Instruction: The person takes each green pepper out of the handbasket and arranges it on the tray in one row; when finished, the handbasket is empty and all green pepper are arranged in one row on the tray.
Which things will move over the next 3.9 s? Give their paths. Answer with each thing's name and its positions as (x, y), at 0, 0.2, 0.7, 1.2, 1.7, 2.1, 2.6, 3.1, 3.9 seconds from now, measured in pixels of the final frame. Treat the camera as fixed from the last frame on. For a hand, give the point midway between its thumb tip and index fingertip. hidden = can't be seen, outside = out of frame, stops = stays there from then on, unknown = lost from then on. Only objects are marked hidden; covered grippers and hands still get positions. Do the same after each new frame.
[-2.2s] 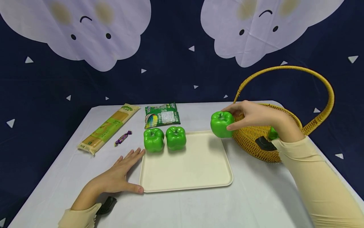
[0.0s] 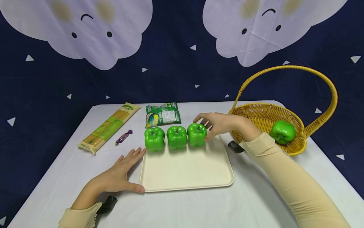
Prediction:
right hand: (200, 132) (200, 132) (214, 128) (249, 121) (275, 125) (283, 130) (283, 132) stops

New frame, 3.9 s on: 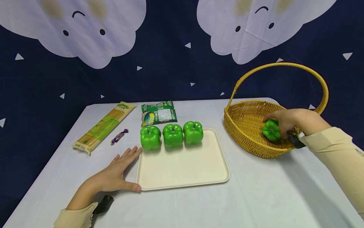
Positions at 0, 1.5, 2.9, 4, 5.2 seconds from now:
green bell pepper: (272, 130) (255, 117) (230, 115) (217, 122) (212, 127)
right hand: (277, 131) (257, 118) (232, 117) (219, 123) (215, 127)

